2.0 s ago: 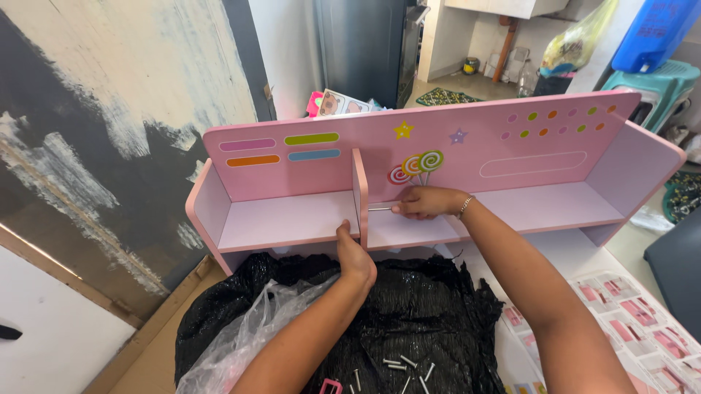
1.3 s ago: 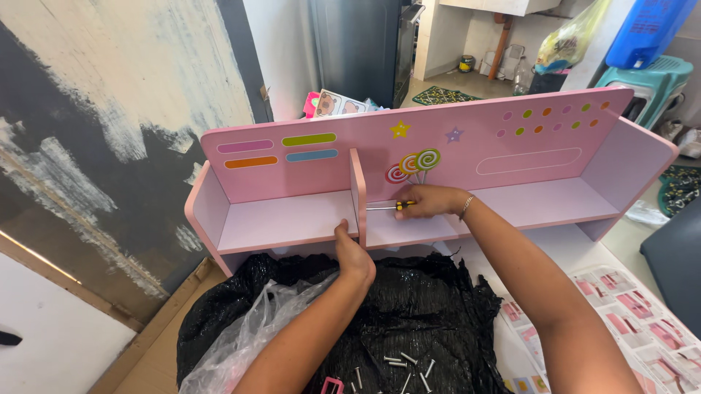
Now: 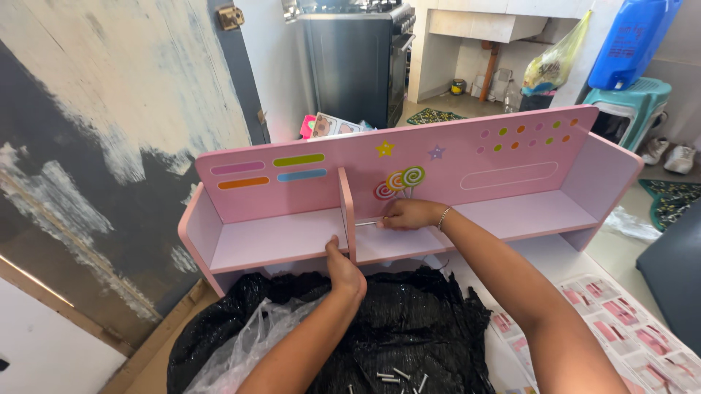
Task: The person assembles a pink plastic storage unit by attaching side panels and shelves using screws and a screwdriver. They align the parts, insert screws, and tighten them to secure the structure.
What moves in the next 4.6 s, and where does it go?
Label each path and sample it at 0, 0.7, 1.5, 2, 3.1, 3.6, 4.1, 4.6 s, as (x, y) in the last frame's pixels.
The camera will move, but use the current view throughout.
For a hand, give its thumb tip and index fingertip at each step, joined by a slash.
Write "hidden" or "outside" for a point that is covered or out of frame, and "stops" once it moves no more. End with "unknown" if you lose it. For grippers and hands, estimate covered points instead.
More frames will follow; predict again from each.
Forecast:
pink storage unit with shelves: (403, 195) (402, 190) (403, 192) (397, 194) (329, 221) (298, 241) (279, 223) (270, 239)
yellow and black screwdriver: (381, 222) (387, 216) (389, 220) (421, 278) outside outside outside outside
left hand: (331, 238)/(341, 231) (332, 238)/(341, 233) (329, 240)/(338, 232) (334, 234)/(346, 226) (321, 281)/(340, 273) (199, 304)/(184, 259) (192, 320)/(185, 297) (154, 308)/(149, 265)
right hand: (379, 226)/(401, 230) (380, 230)/(398, 229) (385, 228)/(398, 217) (414, 289)/(432, 276) outside outside outside outside

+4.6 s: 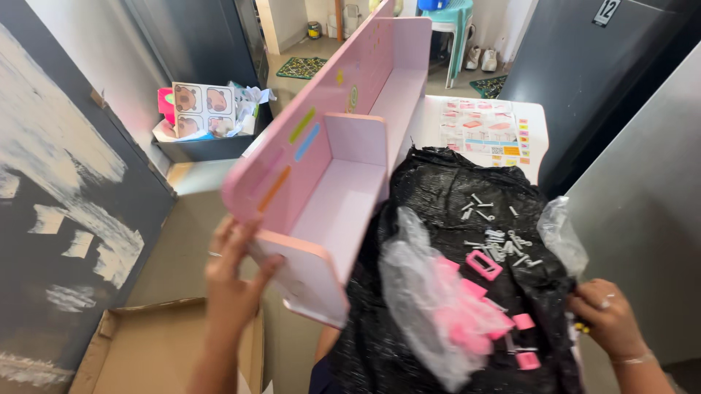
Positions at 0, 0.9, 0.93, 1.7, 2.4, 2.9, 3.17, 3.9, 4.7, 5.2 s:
pink storage unit with shelves: (340, 153) (387, 180) (391, 181) (439, 178) (426, 178) (428, 172) (425, 173) (431, 172) (434, 167) (433, 163)
yellow and black screwdriver: (579, 327) (497, 357) (490, 360) (516, 386) (564, 359) (561, 360) (563, 363) (572, 374) (583, 359) (583, 348)
left hand: (283, 258)/(257, 219) (392, 299)/(381, 285) (398, 300)/(388, 287) (447, 297)/(416, 257) (492, 287)/(478, 259) (492, 288)/(473, 261) (495, 289)/(475, 262) (502, 287)/(485, 263) (511, 289)/(500, 265) (512, 283)/(502, 257)
right hand: (570, 309)/(569, 301) (485, 362)/(495, 340) (479, 361)/(492, 344) outside/(522, 371) outside/(567, 353) outside/(563, 356) outside/(562, 356) outside/(582, 364) (579, 373)/(580, 356) (586, 359)/(574, 347)

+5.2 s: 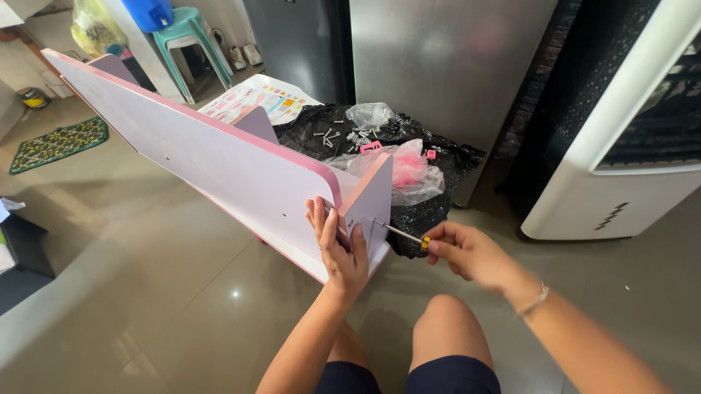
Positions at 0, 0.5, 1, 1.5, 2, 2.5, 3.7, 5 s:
left hand: (356, 230)/(333, 215) (357, 227)/(336, 213) (355, 225)/(334, 211) (356, 224)/(334, 209) (358, 224)/(336, 208) (357, 226)/(336, 211) (356, 224)/(335, 208) (370, 222)/(347, 192)
right hand: (429, 250)/(422, 246) (427, 252)/(421, 241) (431, 256)/(428, 236) (432, 252)/(428, 235) (432, 248)/(427, 242) (428, 251)/(431, 254) (427, 272)/(424, 251) (452, 255)/(440, 240)

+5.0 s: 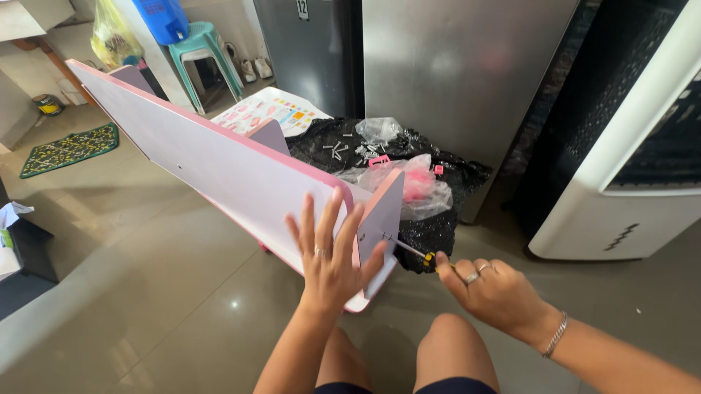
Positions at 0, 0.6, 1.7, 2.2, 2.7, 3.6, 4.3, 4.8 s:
yellow and black screwdriver: (428, 259) (424, 258) (425, 255) (424, 259) (425, 252) (418, 244) stops
left hand: (377, 239)/(356, 210) (364, 225)/(359, 206) stops
right hand: (457, 274)/(445, 259) (443, 276)/(443, 254) (430, 275)/(428, 250) (425, 267)/(423, 250) (424, 255)/(420, 252) (428, 265)/(415, 243) (426, 259)/(421, 236) (424, 260)/(423, 239)

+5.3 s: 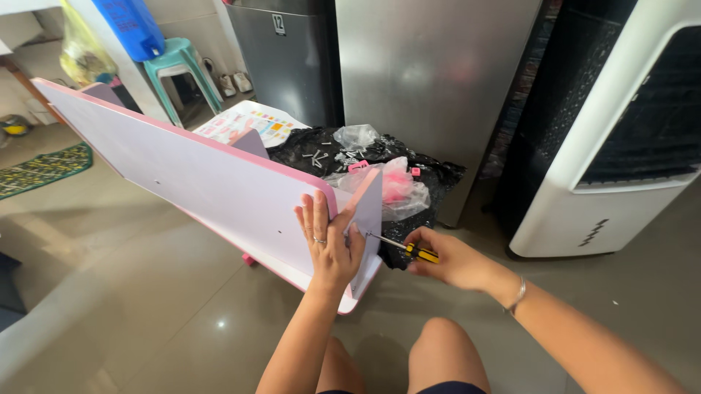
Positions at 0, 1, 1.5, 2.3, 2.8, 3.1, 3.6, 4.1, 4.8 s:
yellow and black screwdriver: (412, 251) (407, 242) (410, 240) (397, 246) (401, 240) (392, 244) (398, 238) (396, 249) (392, 241)
left hand: (351, 225)/(347, 209) (352, 223)/(347, 207) (352, 224)/(346, 209) (351, 225)/(345, 208) (347, 223)/(342, 206) (345, 221)/(341, 205) (341, 218)/(339, 203) (339, 220)/(335, 202) (334, 217)/(331, 198)
right hand: (410, 269)/(408, 252) (435, 261)/(409, 233) (423, 250)/(405, 233) (418, 261)/(399, 236) (426, 257)/(399, 233) (404, 254)/(388, 230) (416, 253)/(392, 231) (397, 263)/(382, 244) (389, 254)/(380, 249)

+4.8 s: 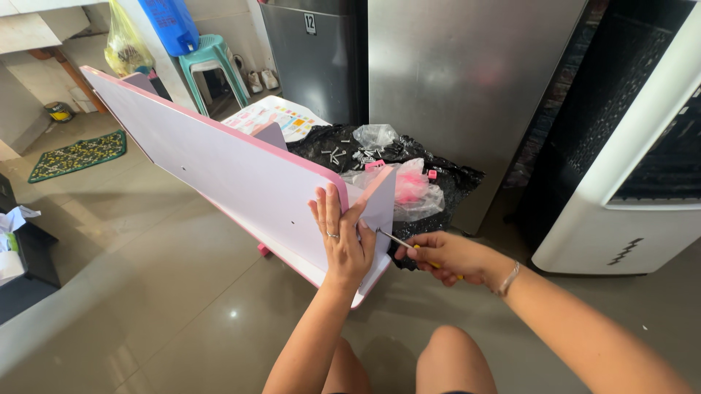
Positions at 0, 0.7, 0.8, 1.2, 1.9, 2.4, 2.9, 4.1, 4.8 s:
pink storage unit with shelves: (251, 178) (249, 181) (250, 179) (248, 180) (251, 179) (249, 174) (248, 178) (229, 214) (253, 203)
yellow and black screwdriver: (416, 250) (419, 251) (419, 248) (410, 244) (395, 235) (398, 233) (408, 233) (352, 264) (371, 238)
left hand: (359, 221)/(358, 202) (363, 222)/(359, 203) (364, 221)/(361, 204) (362, 221)/(358, 203) (353, 214)/(350, 194) (351, 211)/(349, 193) (343, 210)/(339, 191) (262, 300)/(196, 285) (333, 314)/(291, 302)
right hand: (413, 263)/(403, 256) (413, 250)/(414, 260) (411, 253)/(413, 259) (409, 255)/(419, 247) (414, 244)/(399, 225) (390, 237)/(409, 249) (405, 240)/(420, 247) (333, 281)/(331, 270) (358, 248)/(357, 239)

